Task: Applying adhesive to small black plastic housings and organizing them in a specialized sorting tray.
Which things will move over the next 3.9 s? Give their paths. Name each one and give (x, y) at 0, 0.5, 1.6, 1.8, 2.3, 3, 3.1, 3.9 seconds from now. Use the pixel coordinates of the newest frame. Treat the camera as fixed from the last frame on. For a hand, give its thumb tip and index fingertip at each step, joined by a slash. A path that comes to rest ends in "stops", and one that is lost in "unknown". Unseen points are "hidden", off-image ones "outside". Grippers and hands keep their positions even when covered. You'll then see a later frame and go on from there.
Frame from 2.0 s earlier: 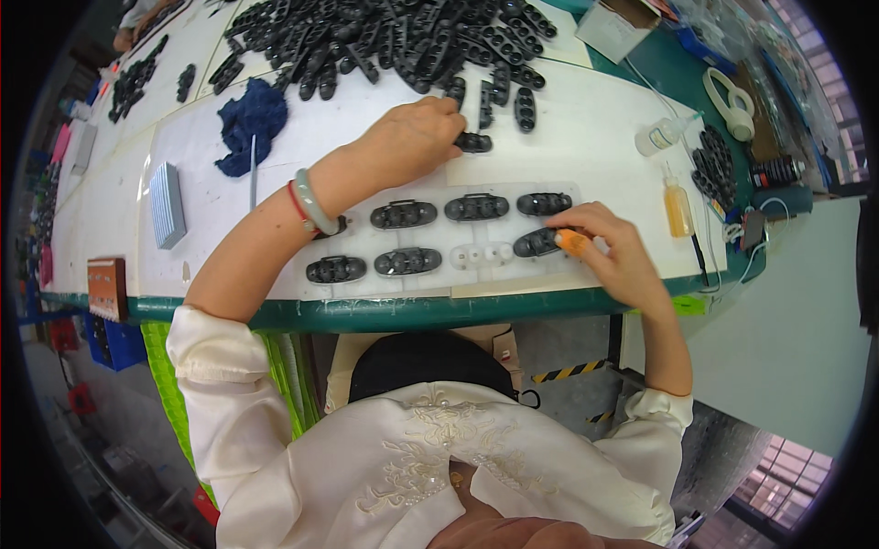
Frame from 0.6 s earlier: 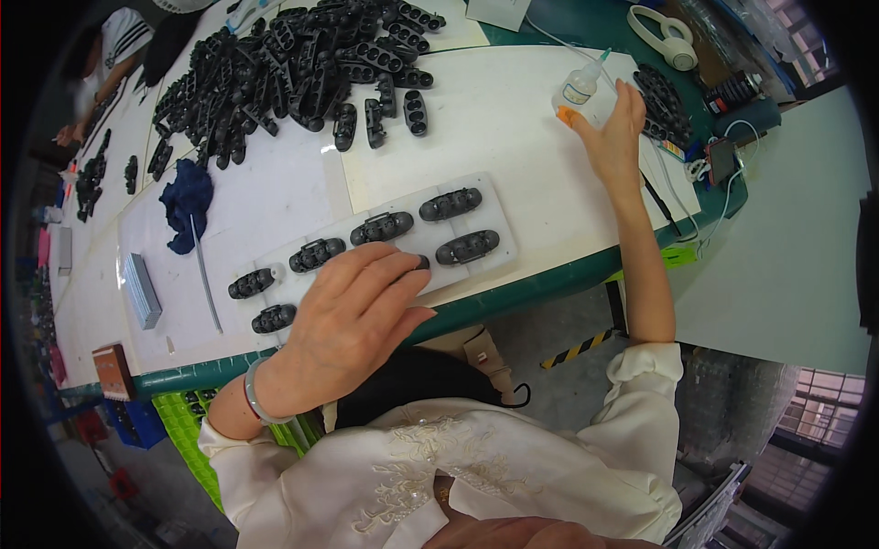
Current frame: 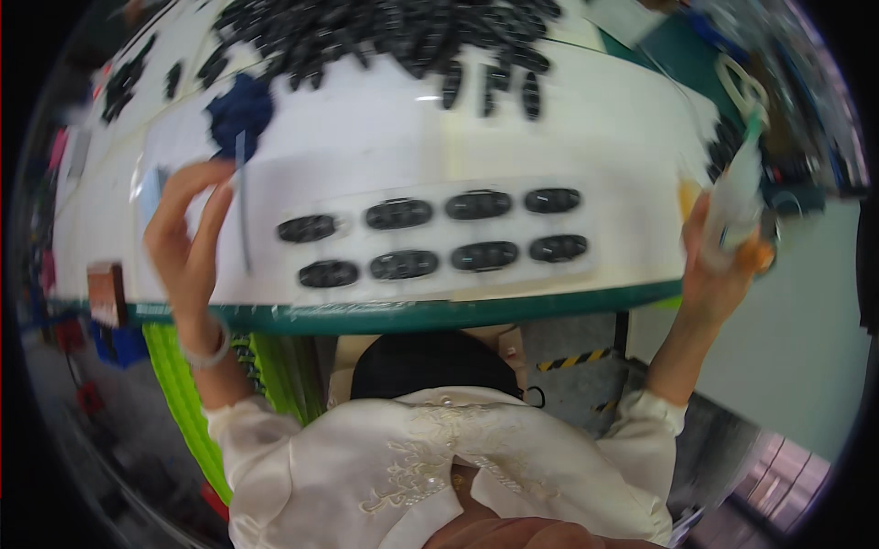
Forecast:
clear glue bottle with green needle tip: (732, 206) (528, 191) (514, 155) (515, 154) (518, 159) (492, 191) (464, 197) (344, 232)
black plastic housing: (306, 228) (306, 228) (317, 232) (315, 234) (315, 232) (324, 231) stops
left hand: (223, 193)/(222, 177) (231, 148)/(228, 137) (317, 256)/(315, 217) (313, 254)/(313, 220) (324, 248)/(320, 221) (287, 212)/(275, 169) (273, 196)/(263, 160) (251, 160)/(248, 152)
right hand: (762, 234)/(729, 173) (605, 198)/(581, 159) (597, 176)/(566, 122) (597, 181)/(567, 126) (594, 193)/(558, 130) (530, 198)/(533, 155) (497, 208)/(520, 166) (404, 232)/(414, 183)

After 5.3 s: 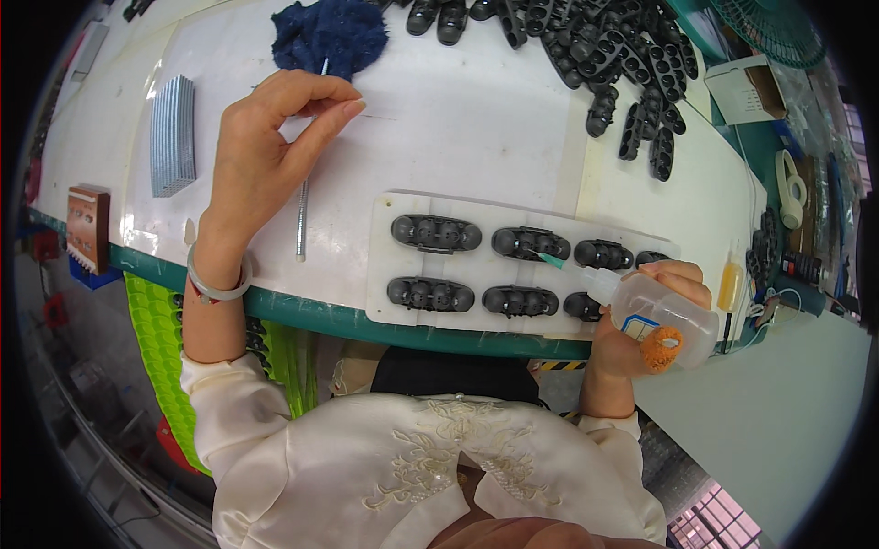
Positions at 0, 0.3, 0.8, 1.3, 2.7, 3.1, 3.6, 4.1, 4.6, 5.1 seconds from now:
clear glue bottle with green needle tip: (657, 316) (624, 308) (607, 298) (655, 326) (698, 331) (695, 328) (719, 333) (699, 324) (722, 330) (726, 336)
left hand: (348, 113)/(347, 95) (353, 112)/(350, 96) (360, 112)/(352, 102) (344, 110)/(341, 89) (323, 92)/(321, 74) (320, 93)/(320, 74) (316, 91)/(317, 68) (302, 77)/(300, 45) (278, 71)/(278, 43) (276, 69)/(277, 41)
right hand: (651, 327)/(655, 274) (562, 295)/(618, 264) (570, 299)/(602, 249) (645, 315)/(658, 290) (698, 327)/(695, 294) (699, 330)/(696, 294) (727, 332)/(724, 312) (708, 329)/(699, 289) (727, 326)/(725, 307) (734, 346)/(725, 313)

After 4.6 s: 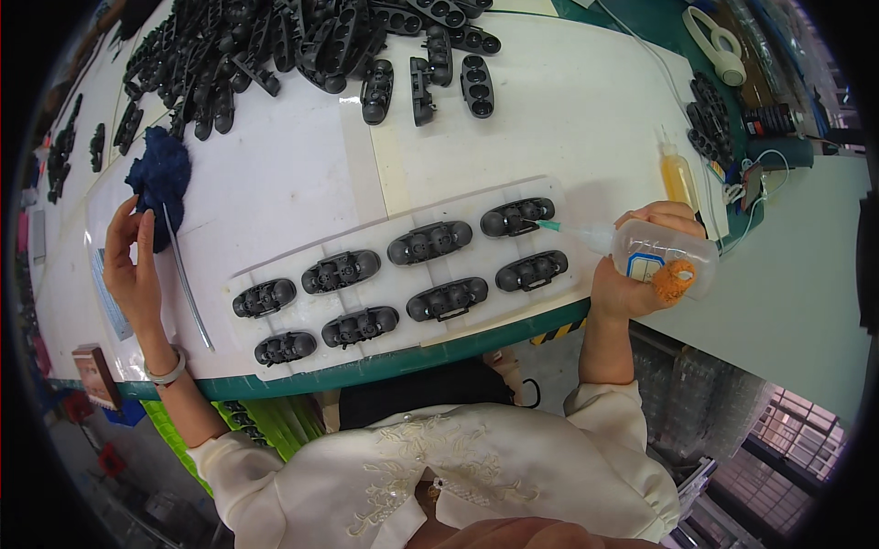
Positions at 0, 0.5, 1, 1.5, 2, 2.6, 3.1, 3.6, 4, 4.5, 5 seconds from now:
clear glue bottle with green needle tip: (658, 255) (674, 256) (663, 245) (413, 409) (399, 404) (441, 397) (509, 377) (539, 369) (523, 366) (593, 341) (619, 331)
left hand: (145, 222)/(134, 202) (143, 221)/(133, 202) (143, 228)/(134, 208) (156, 212)/(143, 195) (139, 212)/(127, 199) (134, 223)/(121, 214) (249, 353)/(209, 312) (311, 366)/(284, 330) (306, 362)/(282, 328) (298, 365)/(279, 331) (245, 378)/(196, 349)
right hand: (659, 249)/(654, 222) (689, 267)/(665, 226) (688, 260)/(662, 214) (401, 408)/(407, 378) (393, 399)/(389, 371) (408, 370)/(443, 360) (458, 354)/(512, 346) (482, 330)/(537, 327) (469, 333)/(525, 332) (592, 377)/(590, 294) (614, 360)/(612, 289)

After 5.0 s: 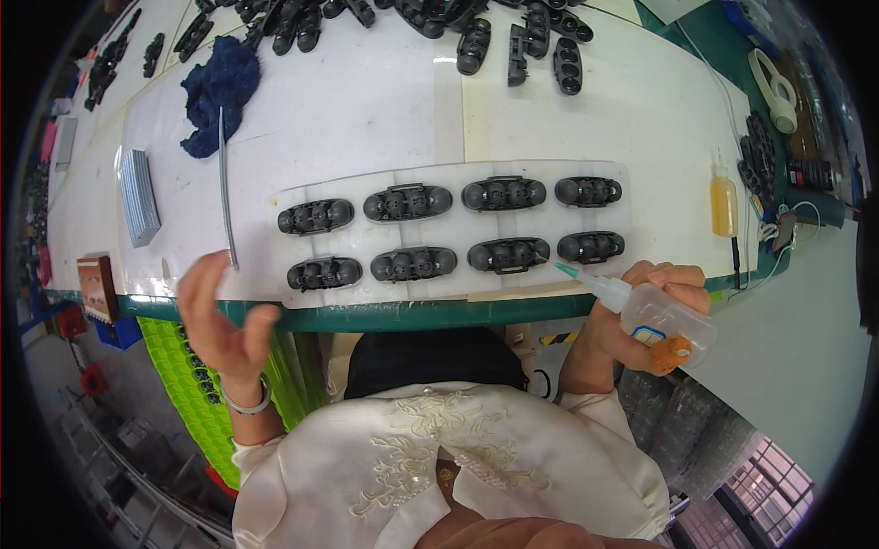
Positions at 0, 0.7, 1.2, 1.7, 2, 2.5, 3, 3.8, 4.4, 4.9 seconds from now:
clear glue bottle with green needle tip: (662, 321) (660, 319) (683, 319) (695, 316) (686, 313) (736, 212) (725, 80) (709, 90) stops
thin silver metal rod: (224, 189) (224, 189) (224, 189) (224, 189) (224, 189) (224, 189) (224, 189) (214, 216) (204, 296) (242, 313)
short translucent tube: hidden hidden hidden hidden hidden hidden hidden hidden (200, 102) (171, 166)
left hand: (267, 301)/(221, 260) (187, 274)/(171, 250) (186, 268)/(173, 247) (184, 267)/(173, 247) (186, 265)/(174, 246) (185, 265)/(170, 248) (177, 250)/(160, 241) (207, 170)/(230, 174) (191, 242)/(215, 219) (229, 272)/(240, 190)
right hand: (659, 344)/(660, 281) (659, 326)/(663, 281) (683, 367)/(688, 280) (701, 349)/(703, 287) (696, 355)/(694, 280) (759, 244)/(755, 198) (703, 72)/(735, 71) (231, 133)/(192, 127) (230, 112)/(204, 122) (291, 241)/(237, 232)

